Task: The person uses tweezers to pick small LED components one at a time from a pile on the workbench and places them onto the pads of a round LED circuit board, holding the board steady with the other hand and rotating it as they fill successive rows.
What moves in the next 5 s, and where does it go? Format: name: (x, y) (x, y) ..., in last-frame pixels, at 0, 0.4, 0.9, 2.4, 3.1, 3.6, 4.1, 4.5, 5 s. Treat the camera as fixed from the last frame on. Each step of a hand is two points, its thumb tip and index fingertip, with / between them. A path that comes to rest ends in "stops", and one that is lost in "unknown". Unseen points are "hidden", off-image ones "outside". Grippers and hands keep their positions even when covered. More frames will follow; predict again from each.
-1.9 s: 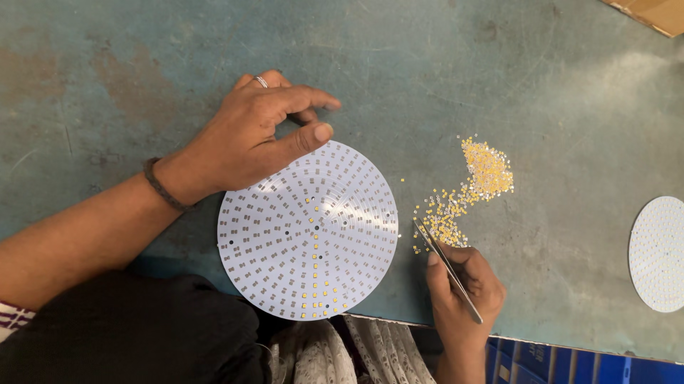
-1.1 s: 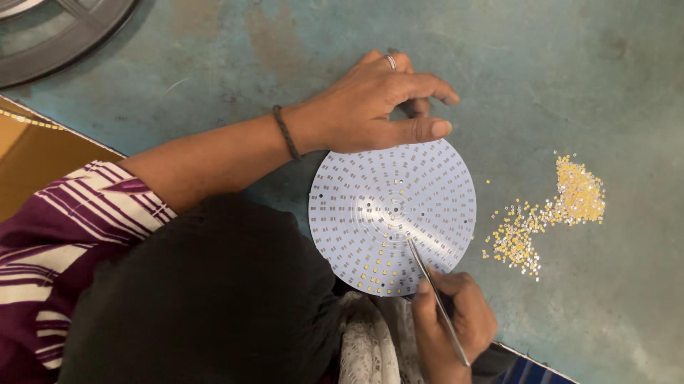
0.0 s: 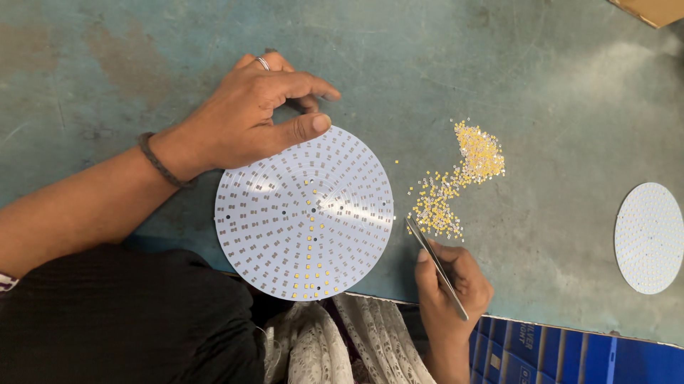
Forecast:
round white LED circuit board: (305, 212) (305, 212) (311, 216) (314, 217) (318, 214) (317, 213) (315, 216) stops
metal tweezers: (437, 269) (438, 271) (397, 261) (454, 235) (389, 241) (360, 244) (423, 218) (430, 206) (430, 209)
left hand: (325, 135)/(330, 101) (327, 138)/(332, 104) (342, 154)/(357, 97) (336, 161)/(352, 110) (347, 154)/(362, 106) (348, 154)/(363, 105) (343, 159)/(358, 106) stops
right hand: (427, 252)/(433, 249) (428, 255)/(433, 252) (377, 251)/(386, 244) (440, 219)/(448, 215) (373, 232)/(378, 224) (344, 229)/(354, 229) (405, 200)/(414, 200) (418, 191)/(428, 191) (418, 192)/(428, 190)

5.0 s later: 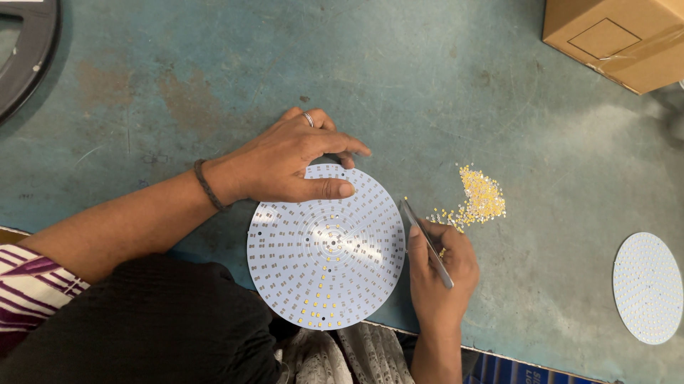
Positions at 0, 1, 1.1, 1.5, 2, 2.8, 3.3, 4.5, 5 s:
metal tweezers: (427, 244) (377, 258) (377, 259) (405, 259) (449, 300) (447, 297) (443, 295) (387, 312) (460, 293)
tiny yellow LED chip: (406, 198) (320, 229) (319, 229) hidden hidden hidden hidden hidden hidden
right hand: (416, 228)/(426, 226) (359, 256)/(361, 246) (359, 256)/(362, 244) (385, 250)/(390, 241) (439, 284)/(440, 281) (436, 279)/(438, 275) (431, 277)/(438, 271) (370, 296)/(381, 294) (446, 274)/(449, 272)

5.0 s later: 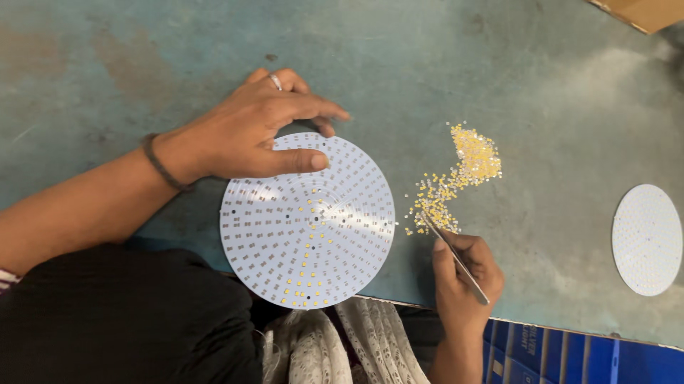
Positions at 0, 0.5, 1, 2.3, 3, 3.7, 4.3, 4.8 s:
metal tweezers: (455, 259) (439, 260) (444, 257) (425, 309) (435, 300) (396, 288) (437, 297) (438, 302)
tiny yellow LED chip: hidden hidden hidden (394, 252) (396, 250) (345, 248) stops
right hand: (440, 241)/(443, 239) (426, 245)/(433, 238) (428, 240)/(435, 234) (411, 292)/(423, 293) (418, 283)/(426, 279) (378, 277)/(387, 272) (428, 278)/(438, 278) (423, 286)/(431, 286)

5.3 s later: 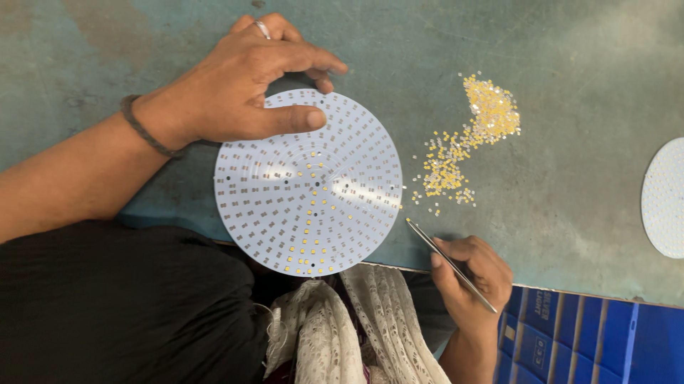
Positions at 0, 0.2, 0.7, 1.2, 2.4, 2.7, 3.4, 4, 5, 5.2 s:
metal tweezers: (451, 267) (433, 268) (422, 262) (447, 248) (421, 264) (419, 262) (452, 244) (451, 250) (405, 247) (400, 249)
tiny yellow LED chip: (407, 220) (383, 226) (367, 222) (367, 222) hidden hidden hidden hidden hidden hidden
right hand: (433, 251)/(443, 250) (411, 254)/(424, 256) (402, 250)/(417, 250) (428, 235)/(438, 228) (402, 250)/(416, 252) (400, 248)/(413, 251) (436, 232)/(444, 227) (433, 234)/(440, 227) (386, 235)/(392, 229) (379, 235)/(388, 229)

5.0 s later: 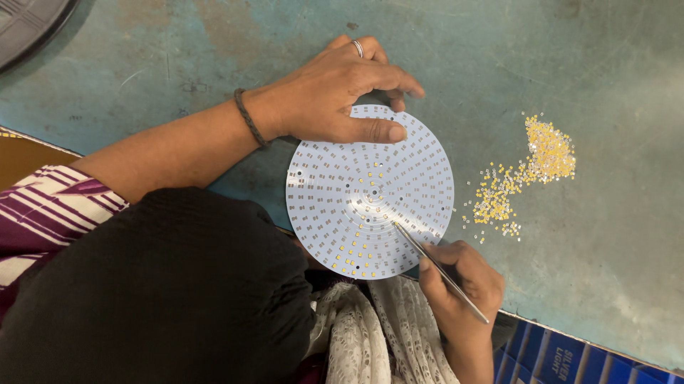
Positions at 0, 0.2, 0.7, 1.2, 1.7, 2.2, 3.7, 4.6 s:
round white LED circuit board: (370, 192) (369, 192) (370, 195) (369, 195) (369, 194) (369, 192) (356, 186) (356, 186)
metal tweezers: (441, 272) (436, 273) (492, 274) (492, 275) (490, 274) (396, 277) (532, 294) (477, 308)
left hand: (398, 145)/(416, 95) (398, 145)/(416, 94) (386, 149)/(408, 98) (385, 150)/(407, 100) (387, 149)/(408, 97) (398, 142)/(415, 95) (351, 93)/(361, 60) (343, 95)/(350, 63)
right hand: (424, 257)/(431, 252) (417, 256)/(427, 251) (480, 254)/(487, 250) (478, 257)/(485, 254) (478, 257)/(483, 253) (385, 259)/(395, 255) (523, 266)/(527, 267) (463, 282)/(476, 292)

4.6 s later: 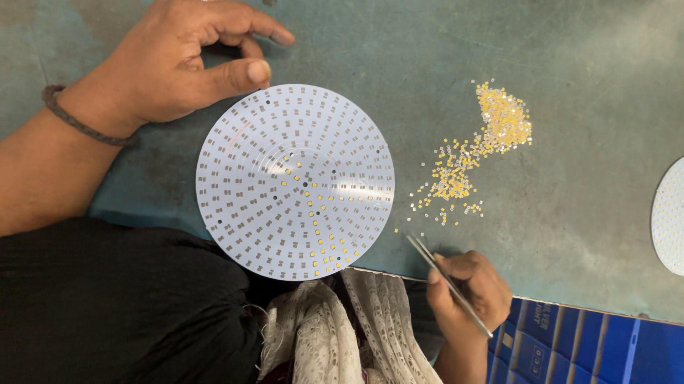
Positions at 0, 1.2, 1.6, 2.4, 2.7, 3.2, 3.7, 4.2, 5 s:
metal tweezers: (450, 286) (378, 273) (461, 257) (454, 263) (456, 261) (401, 267) (381, 260) (465, 256) (443, 254)
left hand: (269, 80)/(279, 43) (293, 74)/(293, 44) (278, 82)/(286, 43) (271, 86)/(282, 47) (270, 87)/(281, 46) (289, 76)/(293, 39) (296, 73)/(300, 41) (283, 82)/(290, 42) (291, 85)/(300, 43)
right hand: (434, 262)/(448, 270) (359, 252)/(376, 260) (443, 237)/(451, 237) (439, 242)/(447, 238) (442, 240)/(450, 238) (385, 251)/(397, 251) (364, 241)/(377, 240) (450, 235)/(456, 232) (425, 231)/(431, 229)

